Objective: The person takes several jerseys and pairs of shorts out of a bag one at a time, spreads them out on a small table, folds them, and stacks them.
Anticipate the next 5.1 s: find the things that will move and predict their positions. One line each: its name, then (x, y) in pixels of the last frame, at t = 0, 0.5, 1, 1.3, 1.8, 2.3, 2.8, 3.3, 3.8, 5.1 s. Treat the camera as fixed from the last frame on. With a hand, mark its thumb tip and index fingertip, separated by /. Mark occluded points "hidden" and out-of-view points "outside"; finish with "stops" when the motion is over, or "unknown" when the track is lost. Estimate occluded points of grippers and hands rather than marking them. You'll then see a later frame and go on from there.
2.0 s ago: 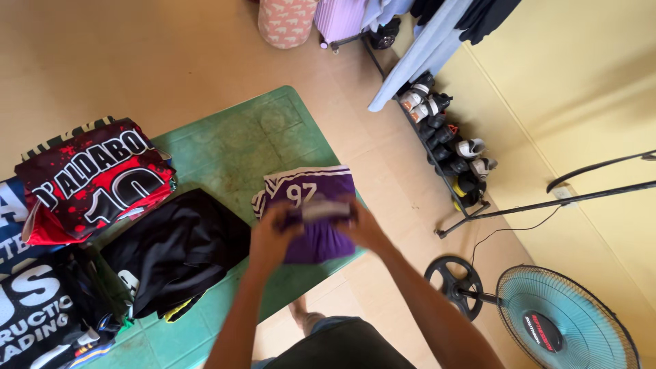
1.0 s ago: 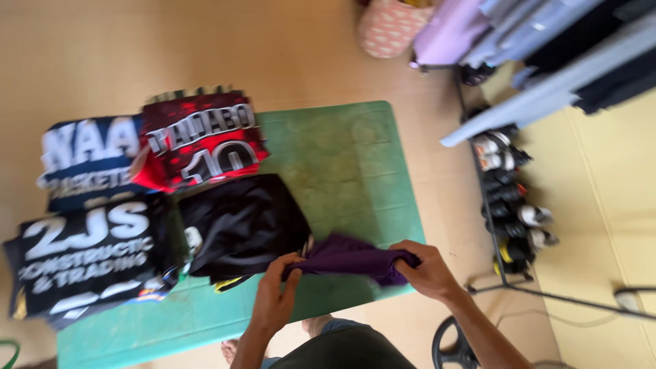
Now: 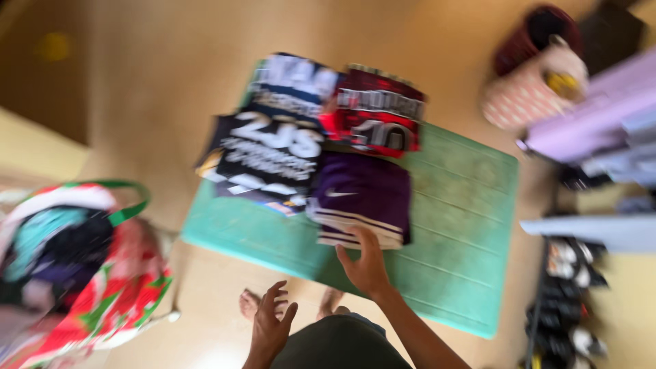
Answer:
navy shorts with red waistband: (70, 277) (70, 277) (70, 277) (96, 326) (61, 311) outside outside outside outside (409, 361)
left hand: (294, 303)/(284, 279) outside/(56, 341) outside outside outside outside outside outside outside outside/(526, 339)
right hand: (338, 245)/(353, 224) (131, 307)/(127, 293) (32, 356)/(37, 345) (90, 353)/(102, 315) (41, 309)/(42, 290) outside outside outside outside (442, 360)/(479, 308)

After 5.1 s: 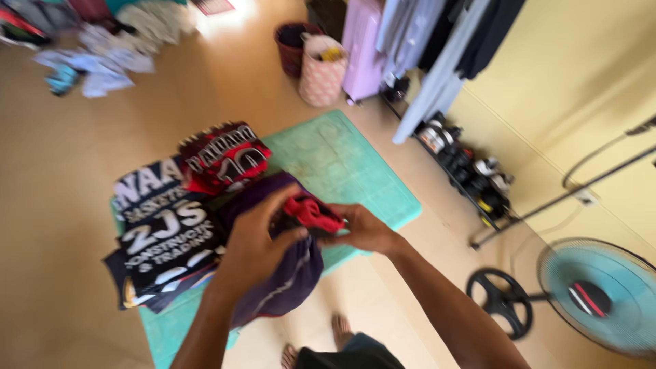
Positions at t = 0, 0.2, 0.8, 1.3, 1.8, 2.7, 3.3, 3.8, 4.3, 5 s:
navy shorts with red waistband: (287, 256) (318, 222) (373, 221) (373, 224) (370, 225) (275, 231) (321, 203) stops
left hand: (306, 234)/(296, 190) (327, 170)/(317, 147) (394, 240)/(386, 226) (372, 203)/(363, 188) (363, 230)/(365, 220) (271, 240)/(243, 240) outside outside outside outside
right hand: (323, 245)/(316, 204) (351, 185)/(344, 161) (420, 231)/(411, 212) (395, 200)/(395, 184) (405, 218)/(399, 209) (286, 208)/(290, 191) (244, 319)/(239, 312) outside outside outside

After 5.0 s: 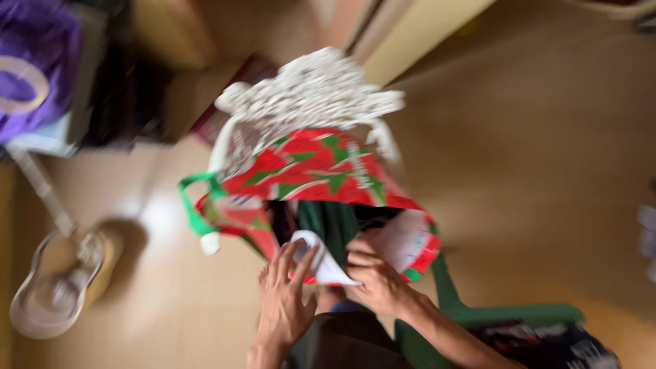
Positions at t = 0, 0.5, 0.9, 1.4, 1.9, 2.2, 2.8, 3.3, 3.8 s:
green shorts with white waistband: (326, 238) outside outside outside outside outside outside outside outside
left hand: (306, 293)/(311, 252) (521, 360)/(566, 323) unknown
right hand: (345, 284)/(337, 276) outside outside outside outside outside outside outside outside

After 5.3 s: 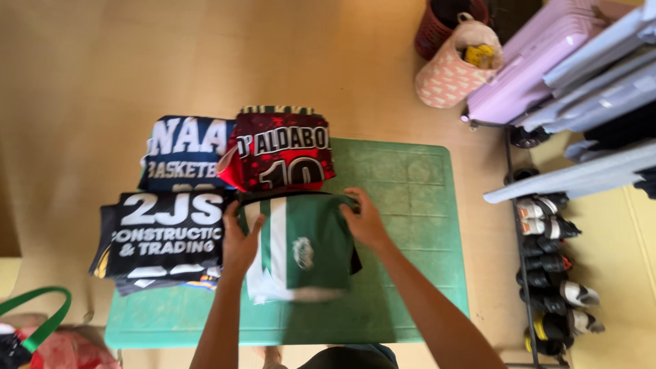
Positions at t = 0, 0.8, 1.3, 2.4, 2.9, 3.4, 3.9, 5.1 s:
green shorts with white waistband: (299, 246) (283, 255) (309, 238) stops
left hand: (263, 222)/(238, 208) (227, 356)/(200, 327) outside outside outside outside outside outside
right hand: (343, 209)/(345, 195) (275, 265)/(282, 236) outside outside outside outside outside outside

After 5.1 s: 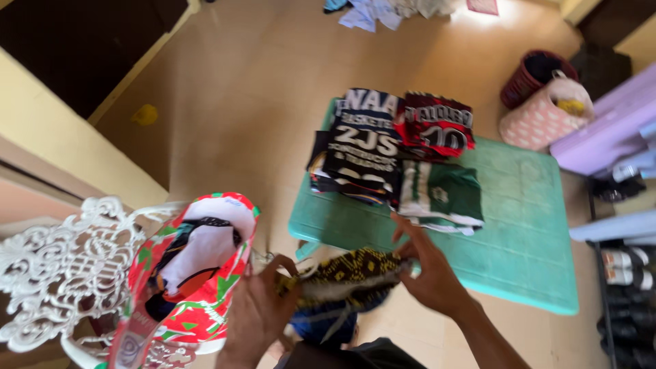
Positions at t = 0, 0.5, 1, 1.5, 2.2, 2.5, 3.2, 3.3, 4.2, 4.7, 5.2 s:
blue shorts with yellow patterned waistband: (338, 292) (394, 250) (408, 224) (393, 240) (475, 239) (585, 245) (574, 230) (540, 250) (528, 252) (534, 223) (437, 191)
left hand: (297, 286)/(286, 269) (353, 221)/(341, 214) (316, 188)/(319, 182) (324, 223)/(353, 225) (503, 272)/(491, 232) (606, 237)/(617, 214) (556, 285)/(573, 272) (529, 299)/(539, 286) (491, 264)/(505, 257) (496, 191)/(490, 181) (418, 185)/(397, 169)
right hand: (388, 275)/(386, 217) (434, 268)/(430, 233) (509, 226)/(502, 213) (508, 269)/(494, 262) (518, 275)/(506, 254) (598, 271)/(621, 234) (602, 301)/(602, 289) (561, 317)/(559, 307) (558, 310)/(556, 287) (581, 216)/(582, 205) (465, 178)/(475, 177)

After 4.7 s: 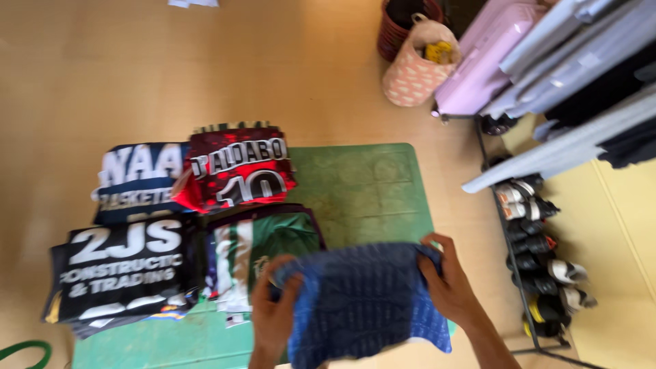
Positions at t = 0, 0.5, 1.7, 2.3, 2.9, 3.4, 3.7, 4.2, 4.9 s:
blue shorts with yellow patterned waistband: (361, 299) (270, 250) (274, 245) stops
left hand: (298, 276)/(290, 260) (244, 251)/(213, 236) outside outside outside outside outside outside outside
right hand: (420, 262)/(420, 245) (296, 225)/(317, 211) outside outside outside outside outside outside outside

